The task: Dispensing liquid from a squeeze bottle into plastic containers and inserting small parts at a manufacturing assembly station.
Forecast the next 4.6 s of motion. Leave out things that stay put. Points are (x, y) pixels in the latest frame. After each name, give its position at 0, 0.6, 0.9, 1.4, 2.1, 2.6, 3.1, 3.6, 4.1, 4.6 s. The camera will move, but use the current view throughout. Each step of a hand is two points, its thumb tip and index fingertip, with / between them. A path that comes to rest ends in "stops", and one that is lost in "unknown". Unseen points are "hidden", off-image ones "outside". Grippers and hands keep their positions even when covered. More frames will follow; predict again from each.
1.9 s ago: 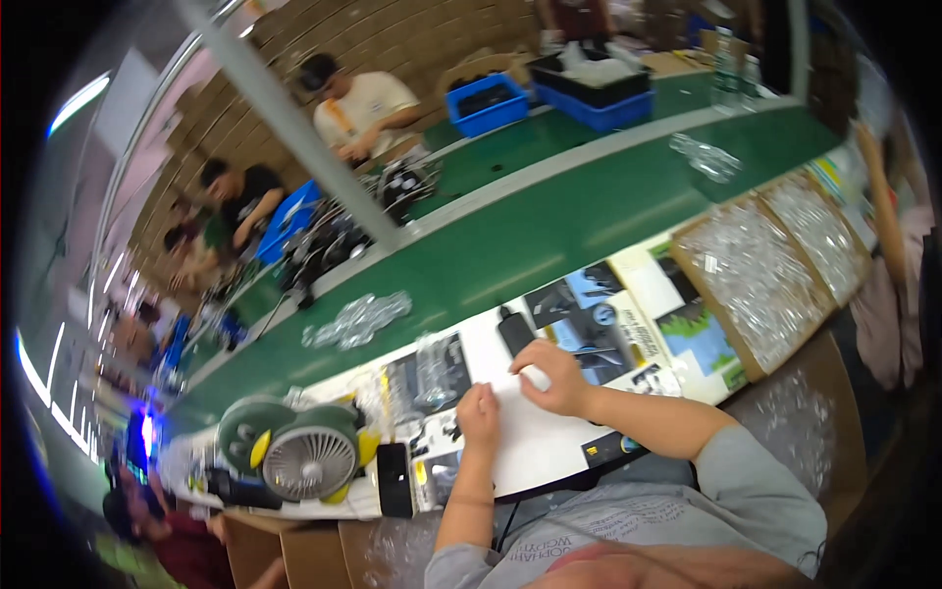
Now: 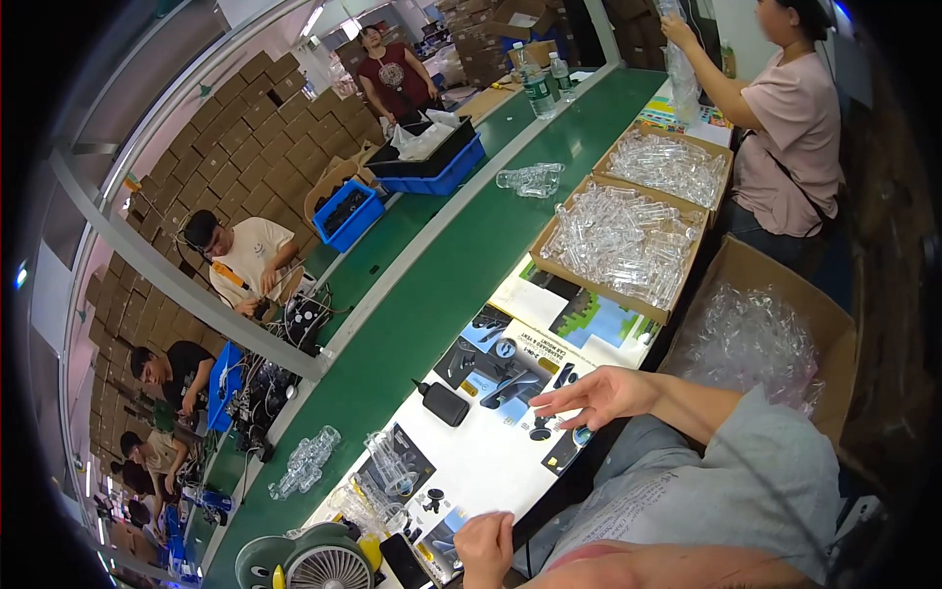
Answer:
left hand: (504, 521)/(501, 511) (490, 513)/(490, 508) (478, 490)/(456, 474) (475, 477)/(467, 467) (478, 485)/(475, 477) (477, 484)/(474, 477) (476, 484)/(474, 476) (474, 485)/(475, 478) (482, 483)/(483, 477) (479, 494)/(478, 490)
right hand: (584, 422)/(553, 410) (532, 433)/(522, 429) (507, 427)/(523, 421) (510, 418)/(541, 423) (511, 420)/(539, 426) (510, 424)/(542, 421) (510, 423)/(543, 421) (510, 424)/(542, 422) (508, 390)/(533, 383) (458, 385)/(430, 406)

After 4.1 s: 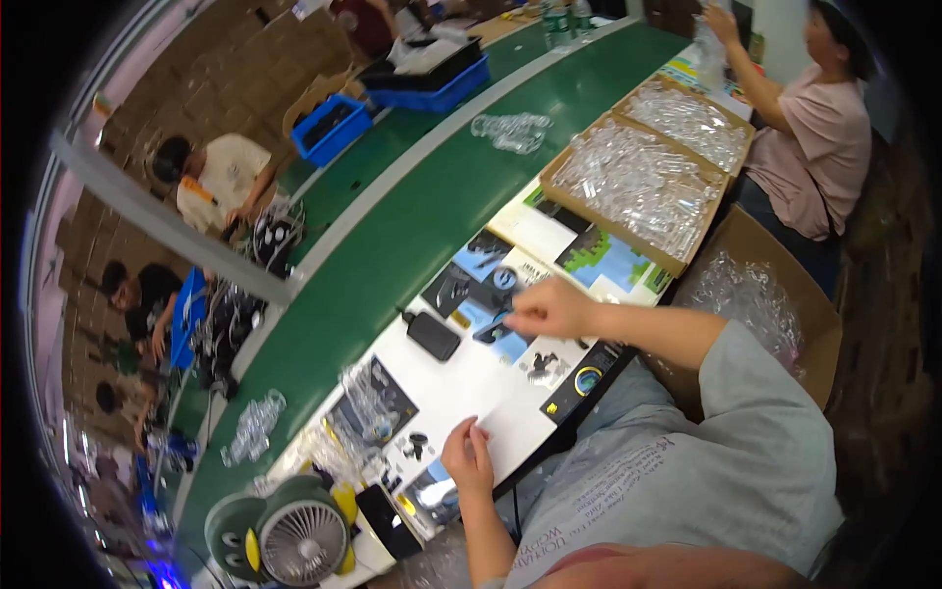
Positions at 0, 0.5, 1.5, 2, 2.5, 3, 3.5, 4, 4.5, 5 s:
black squeeze bottle: (431, 336) (431, 336) (471, 215) (471, 273) (468, 289) (466, 292) (465, 290) (468, 288) stops
clear flanged plastic tube: (367, 402) (367, 402) (388, 363) (384, 364) (398, 362) (399, 364) stops
left hand: (470, 428)/(471, 420) (470, 441)/(469, 437) (398, 373)/(375, 344) (416, 350)/(376, 348) (420, 352)/(387, 345) (419, 354)/(385, 346) (418, 356)/(385, 348) (416, 358)/(385, 349) (418, 358)/(383, 355) (427, 359)/(383, 353)
right hand: (511, 324)/(538, 319) (448, 315)/(416, 337) (461, 223)/(458, 199) (467, 273)/(453, 257) (463, 298)/(451, 277) (460, 297)/(448, 279) (460, 295)/(445, 281) (461, 293)/(447, 277) stops

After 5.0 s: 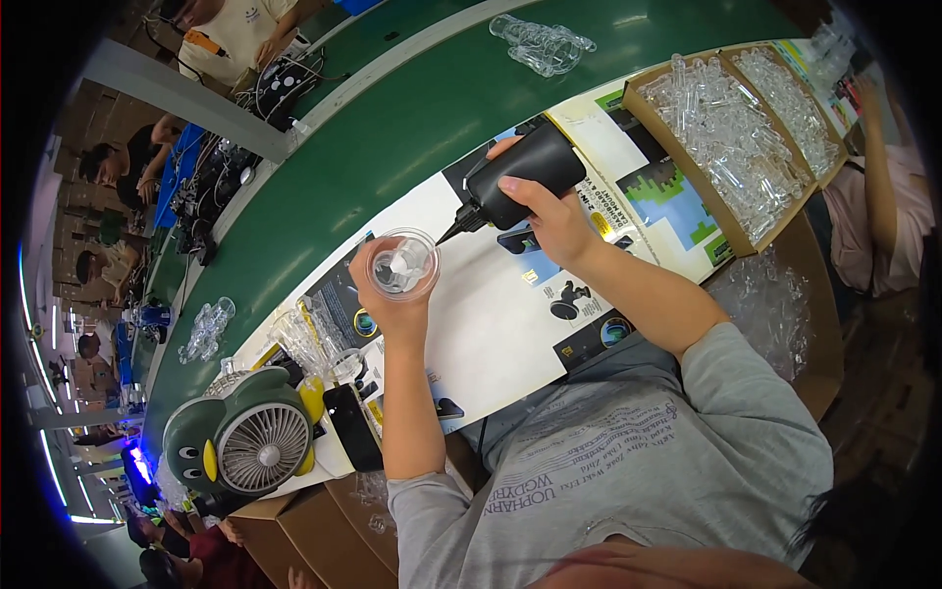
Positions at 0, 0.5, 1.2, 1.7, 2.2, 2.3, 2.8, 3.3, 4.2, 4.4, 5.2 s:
black squeeze bottle: (521, 178) (519, 174) (520, 174) (522, 171) (523, 171) (523, 171) (523, 169) (521, 169) (502, 155) (424, 204) (401, 230)
clear flanged plastic tube: (402, 265) (400, 254) (405, 259) (407, 258) (402, 252) (401, 252) (397, 247) (401, 252) (351, 254) (339, 251) (397, 209)
left hand: (436, 254)/(383, 239) (434, 257)/(379, 227) (428, 259)/(387, 229) (426, 251)/(389, 228) (410, 254)/(381, 229) (409, 256)/(379, 230) (401, 259)/(371, 229) (390, 257)/(378, 227) (338, 257)/(324, 234) (323, 257)/(301, 241) (389, 251)/(327, 230)
right hand: (509, 185)/(496, 156) (505, 180)/(495, 158) (505, 180)/(494, 159) (507, 176)/(496, 155) (508, 174)/(498, 152) (509, 174)/(499, 151) (509, 175)/(495, 149) (509, 175)/(495, 150) (481, 172)/(484, 135) (434, 208)/(405, 185) (399, 250)/(385, 216)

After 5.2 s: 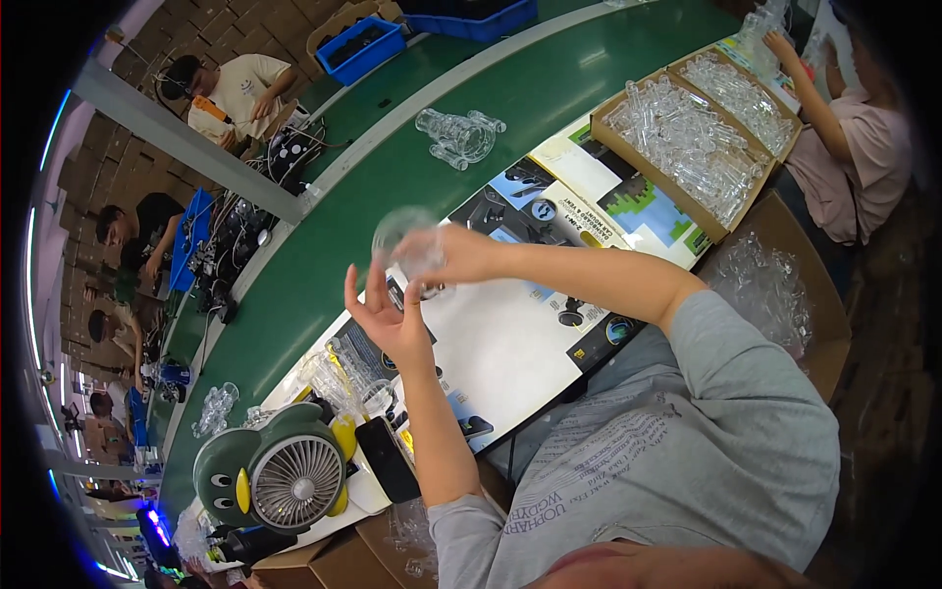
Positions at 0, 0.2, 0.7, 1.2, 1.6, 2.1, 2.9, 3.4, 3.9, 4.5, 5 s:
clear flanged plastic tube: (412, 250) (474, 143) (462, 141) (481, 259) (443, 283) (448, 334) (451, 334) (452, 330) (465, 378) (450, 379) (402, 370)
clear plastic body with side tubes: (459, 135) (459, 135) (420, 136) (357, 279) (343, 340) (348, 352) (352, 349) (354, 346) (421, 442) (417, 417) (390, 394)
left hand: (410, 283)/(354, 271) (380, 288)/(340, 276) (379, 284)/(367, 266) (325, 313)/(327, 290) (274, 370)/(287, 331) (274, 380)/(275, 328) (279, 381)/(277, 326) (282, 381)/(279, 324) (456, 499)/(376, 451) (444, 479)/(378, 424) (377, 456)/(390, 442)
right hand: (418, 285)/(402, 258) (448, 151)/(447, 148) (450, 135)/(445, 133) (455, 294)/(431, 264) (460, 308)/(437, 257) (467, 350)/(427, 304) (468, 351)/(424, 307) (468, 348)/(424, 302) (482, 382)/(450, 355) (471, 398)/(444, 367) (455, 386)/(434, 348)

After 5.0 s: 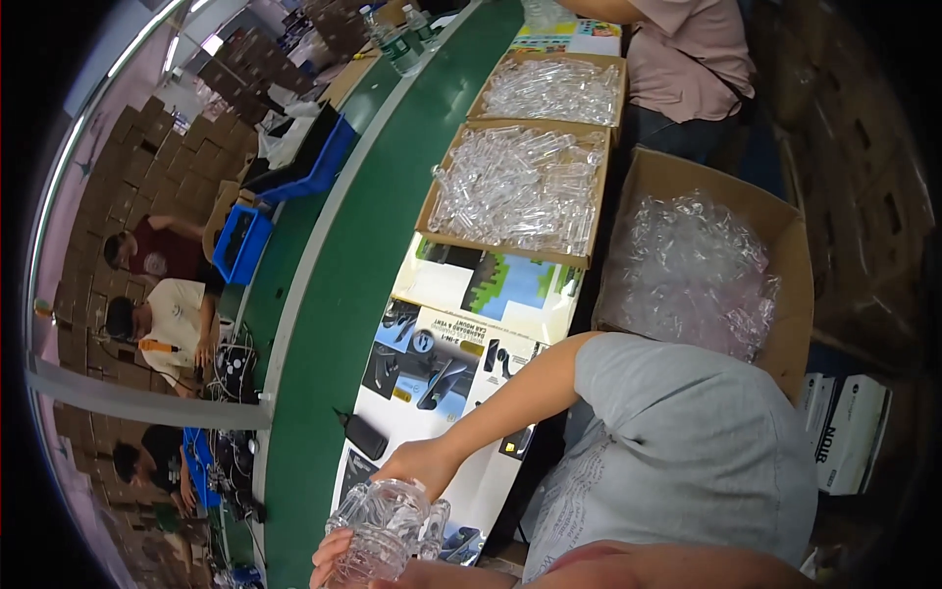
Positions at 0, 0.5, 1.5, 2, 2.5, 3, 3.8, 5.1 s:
clear flanged plastic tube: (400, 504) (385, 488) (315, 449) (286, 430) (282, 462) stops
clear plastic body with side tubes: (377, 537) (353, 520) (258, 398) (315, 365) (300, 432) stops
left hand: (393, 582)/(377, 575) (376, 551)/(309, 513) (261, 387)/(225, 382) (334, 352)/(309, 332) (319, 351)/(288, 339) outside/(420, 572) outside outside
right hand: (421, 513)/(392, 493) (405, 501)/(375, 476) (383, 429)/(364, 425) (391, 430)/(379, 435) (392, 428)/(383, 436) (387, 414)/(378, 417) stops

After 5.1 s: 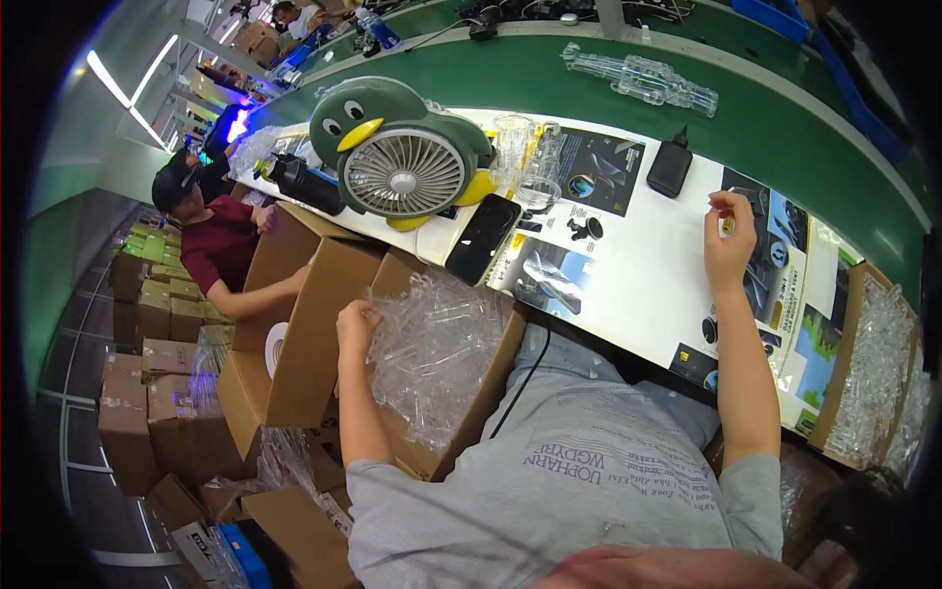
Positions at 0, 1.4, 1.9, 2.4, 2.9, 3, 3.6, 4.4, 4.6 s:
black squeeze bottle: (670, 166) (670, 166) (670, 166) (670, 166) (670, 166) (670, 166) (670, 166) (751, 170) (790, 182)
clear flanged plastic tube: hidden (689, 193) (716, 171) (712, 172) (715, 164) (710, 164) (551, 231) (560, 256) (675, 213)
clear flanged plastic tube: hidden (676, 236) (599, 255) (599, 196) (622, 195) stops
left hand: (377, 317)/(370, 309) (628, 203)/(641, 190) (553, 242)/(560, 231) (567, 215)/(565, 200) (604, 224)/(621, 189) (621, 232)/(626, 181) (537, 225)/(534, 191) (561, 276)/(556, 217) (689, 238)/(680, 183)
right hand: (717, 210)/(716, 199) (730, 195)/(706, 171) (740, 194)/(734, 182) (739, 194)/(733, 183) (744, 190)/(738, 178) (743, 192)/(733, 178) (684, 200)/(677, 178) (728, 176)/(764, 151) (786, 186)/(795, 166)

